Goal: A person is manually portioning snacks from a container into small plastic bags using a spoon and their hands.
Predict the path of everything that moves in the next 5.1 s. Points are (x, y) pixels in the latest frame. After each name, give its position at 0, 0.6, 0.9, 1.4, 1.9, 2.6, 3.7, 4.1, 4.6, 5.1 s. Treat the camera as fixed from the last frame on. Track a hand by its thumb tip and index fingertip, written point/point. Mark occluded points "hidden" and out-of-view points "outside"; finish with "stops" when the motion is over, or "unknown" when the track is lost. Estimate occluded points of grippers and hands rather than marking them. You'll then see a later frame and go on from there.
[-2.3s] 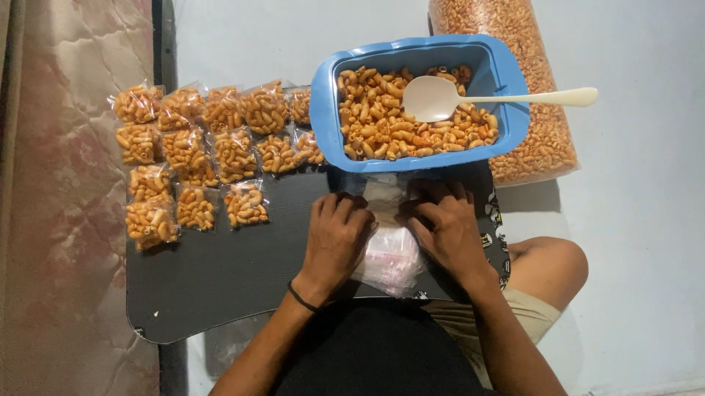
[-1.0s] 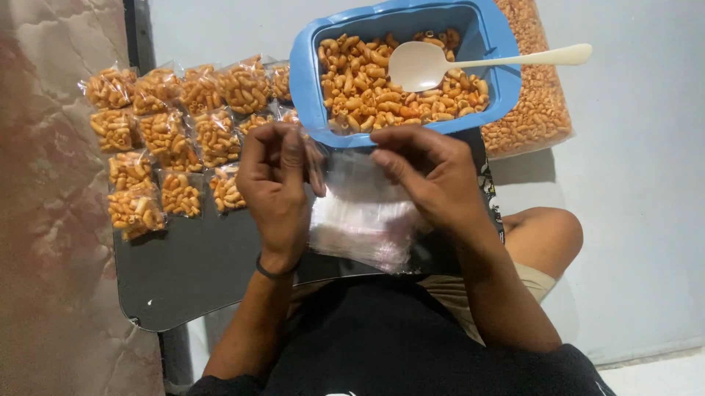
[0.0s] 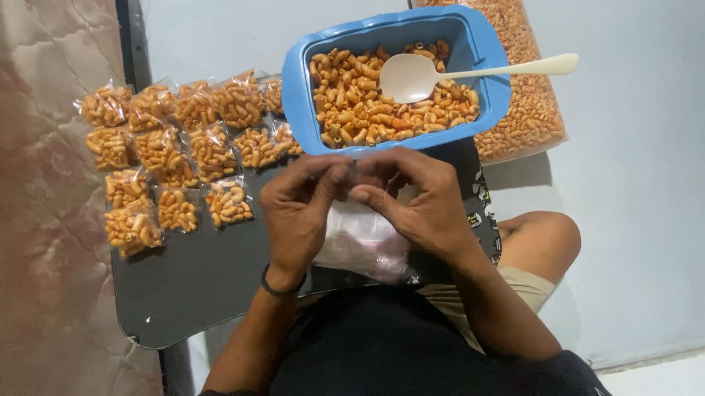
cream plastic spoon: (465, 74) (465, 74) (465, 74) (465, 74) (465, 74) (470, 68) (468, 66) (462, 62) (463, 62) (477, 63)
small clear plastic bag: (355, 191) (353, 198) (359, 200) (365, 205) (379, 196) (373, 199) (372, 196) (373, 198) stops
left hand: (347, 168)/(351, 160) (355, 178)/(362, 190) (353, 181)/(356, 180) (336, 176)/(397, 183) (358, 202)/(362, 208) (343, 194)/(345, 196) (371, 181)/(354, 191) (370, 187)/(358, 191) (365, 194)/(360, 199) (362, 194)/(364, 186)
right hand: (351, 194)/(356, 173) (359, 182)/(358, 177) (364, 185)/(361, 184) (371, 192)/(367, 185) (525, 145)/(506, 155) (545, 42)/(532, 47) (523, 58)/(507, 66) (523, 29)/(497, 46) (536, 28)/(506, 47) (549, 39)/(523, 53)

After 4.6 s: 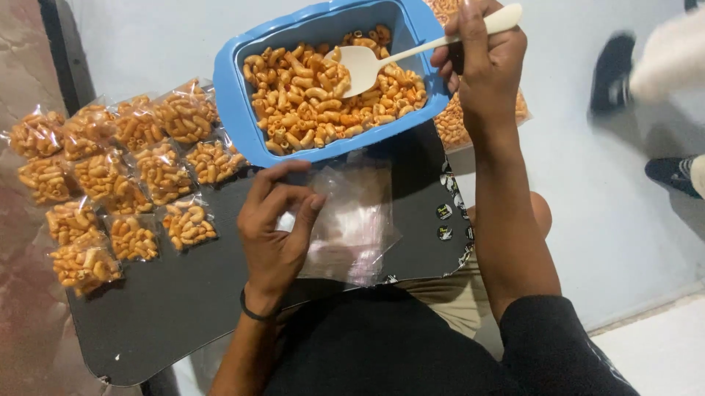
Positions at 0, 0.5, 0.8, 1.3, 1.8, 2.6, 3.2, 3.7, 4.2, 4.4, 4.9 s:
cream plastic spoon: (408, 53) (421, 53) (422, 61) (454, 48) (457, 74) (448, 94) (449, 106) (444, 97) stops
small clear plastic bag: (331, 201) (335, 204) (334, 202) (342, 197) (344, 188) (339, 190) (346, 193) (352, 196) (353, 195) stops
left hand: (323, 198)/(320, 204) (321, 199)/(323, 190) (315, 190)/(321, 197) (322, 174)/(326, 170) (329, 174)/(317, 150) (309, 173)/(321, 150) (322, 174)/(332, 150) (336, 185)/(332, 149) (339, 186)/(345, 154) (336, 184)/(339, 151) (336, 185)/(336, 149)
right hand: (471, 13)/(447, 35) (484, 24)/(463, 39) (492, 23)/(468, 41) (556, 12)/(546, 21) (575, 16)/(558, 31) (551, 26)/(524, 46) (539, 37)/(516, 62) (538, 30)/(502, 53) (539, 29)/(504, 49) (540, 28)/(506, 50) (531, 58)/(508, 54)

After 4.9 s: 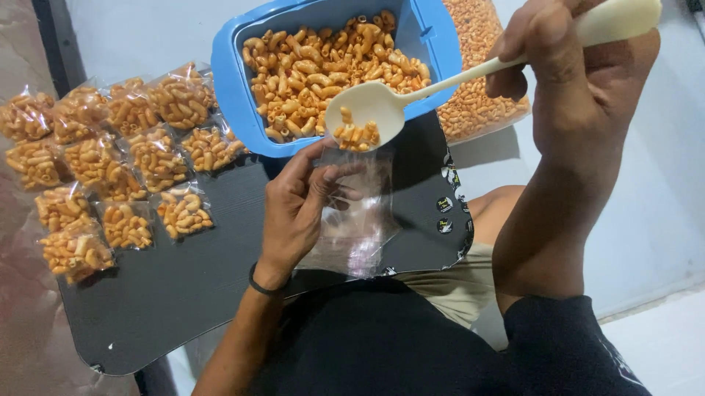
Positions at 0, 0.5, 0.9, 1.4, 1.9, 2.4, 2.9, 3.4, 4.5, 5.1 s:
cream plastic spoon: (452, 81) (441, 94) (435, 89) (421, 49) (410, 8) (364, 59) (372, 57) (384, 38) hidden outside
small clear plastic bag: (349, 180) (349, 183) (345, 179) (332, 135) (314, 79) (298, 80) (302, 78) (306, 66) (316, 46) (318, 30)
left hand: (335, 174)/(335, 137) (334, 175)/(337, 138) (329, 169)/(337, 140) (328, 120)/(323, 91) (320, 88)/(293, 57) (311, 85)/(279, 51) (308, 93)/(290, 57) (315, 85)/(292, 45) (311, 23)/(301, 22) (305, 29)/(305, 33)
right hand: (550, 43)/(523, 40) (529, 80)/(507, 55) (506, 68)/(486, 50) (507, 5)/(479, 16) (488, 18)/(457, 13) (402, 104)/(383, 87) (422, 96)/(399, 87) (404, 43)/(410, 40) unknown

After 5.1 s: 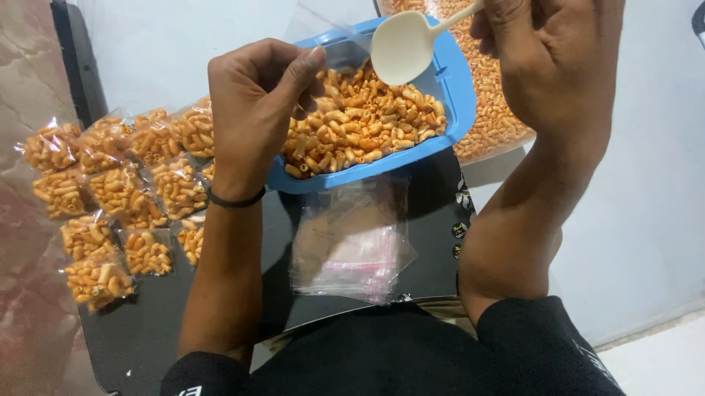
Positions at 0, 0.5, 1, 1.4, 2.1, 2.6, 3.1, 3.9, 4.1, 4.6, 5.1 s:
cream plastic spoon: (452, 20) (462, 22) (395, 39) (388, 43) (390, 43) (403, 31) (402, 30) (396, 28) (391, 32) (395, 37) (387, 41)
small clear plastic bag: (331, 61) (354, 68) (344, 66) (334, 72) (341, 83) (353, 65) (360, 71) (361, 73) (356, 76) (358, 85) (350, 95)
left hand: (320, 60)/(319, 63) (327, 65)/(332, 88) (362, 73)/(350, 54) (357, 80)/(351, 42) (343, 72)/(339, 40) (344, 70)/(353, 46) (353, 77)/(351, 74) (348, 80)/(358, 43) (351, 81)/(350, 56) (355, 102)/(359, 69) (349, 103)/(345, 93)
right hand: outside/(481, 9) (421, 28)/(411, 34) (359, 52)/(363, 55) (349, 56)/(359, 59) (358, 64)/(361, 61) (373, 37)/(364, 41) (367, 41)/(370, 41) (363, 39)/(368, 35) (357, 46)/(364, 37) (360, 53)/(364, 47) (351, 55)/(357, 53)

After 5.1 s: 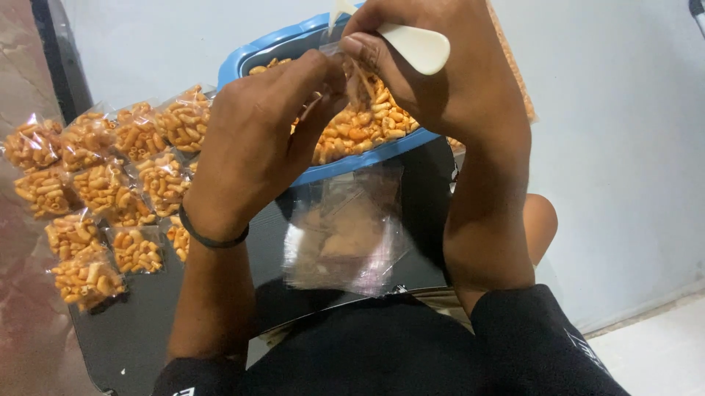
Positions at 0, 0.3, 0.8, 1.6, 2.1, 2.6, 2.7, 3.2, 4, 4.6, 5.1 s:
cream plastic spoon: (381, 29) (380, 29) (394, 11) (486, 71) (480, 74) (476, 70) (474, 70) (458, 75) (461, 72) (465, 73) (477, 67)
small clear plastic bag: (344, 86) (349, 94) (356, 95) (323, 75) (335, 74) (328, 66) (326, 65) (326, 67) (329, 69) (326, 67) (323, 78)
left hand: (343, 95)/(338, 84) (347, 102)/(348, 90) (347, 88)/(337, 83) (313, 44)/(299, 35) (329, 65)/(318, 61) (322, 59)/(311, 50) (318, 57)/(307, 48) (317, 55)/(307, 47) (320, 62)/(310, 51) (321, 69)/(309, 51) (313, 67)/(309, 60)
right hand: (344, 44)/(350, 42) (339, 51)/(349, 43) outside/(467, 9) (492, 96)/(499, 63) (480, 85)/(492, 70) (504, 50)/(488, 61) (502, 48)/(485, 60) (493, 51)/(473, 66) (493, 41)/(469, 56) (499, 42)/(476, 55) (518, 36)/(497, 49)

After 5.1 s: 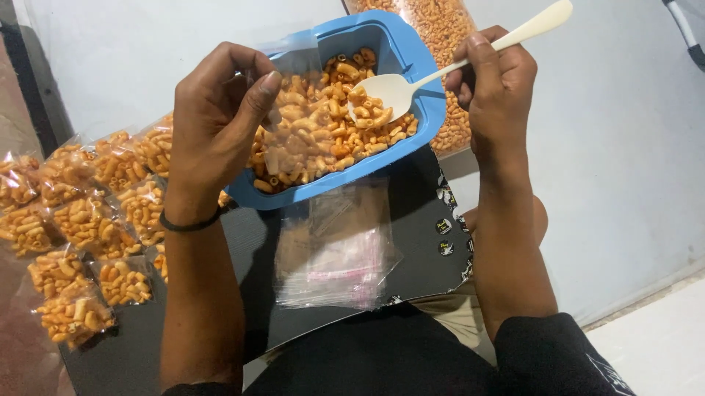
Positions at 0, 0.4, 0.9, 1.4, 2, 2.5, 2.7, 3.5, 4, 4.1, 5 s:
cream plastic spoon: (443, 72) (447, 67) (473, 45) (462, 17) (435, 29) (430, 36) (431, 36) (443, 33) (455, 15) (450, 14) (418, 27)
small clear plastic bag: (291, 93) (287, 107) (298, 122) (319, 130) (319, 145) (321, 146) (320, 146) (318, 144) (322, 133) (322, 131) (317, 128)
left hand: (279, 84)/(276, 77) (282, 91)/(275, 85) (299, 99)/(292, 101) (316, 108)/(312, 110) (324, 117)/(319, 118) (324, 117)/(320, 117) (324, 116)/(321, 113) (322, 116)/(318, 114) (323, 110)/(318, 112) (324, 110)/(320, 111) (319, 111)/(322, 104)
right hand: (478, 40)/(459, 54) (489, 35)/(471, 48) (533, 12)/(510, 27) outside/(517, 5) outside/(467, 10) outside/(459, 17) outside/(459, 17) outside/(479, 9) outside/(498, 8) outside/(497, 12) outside/(453, 11)

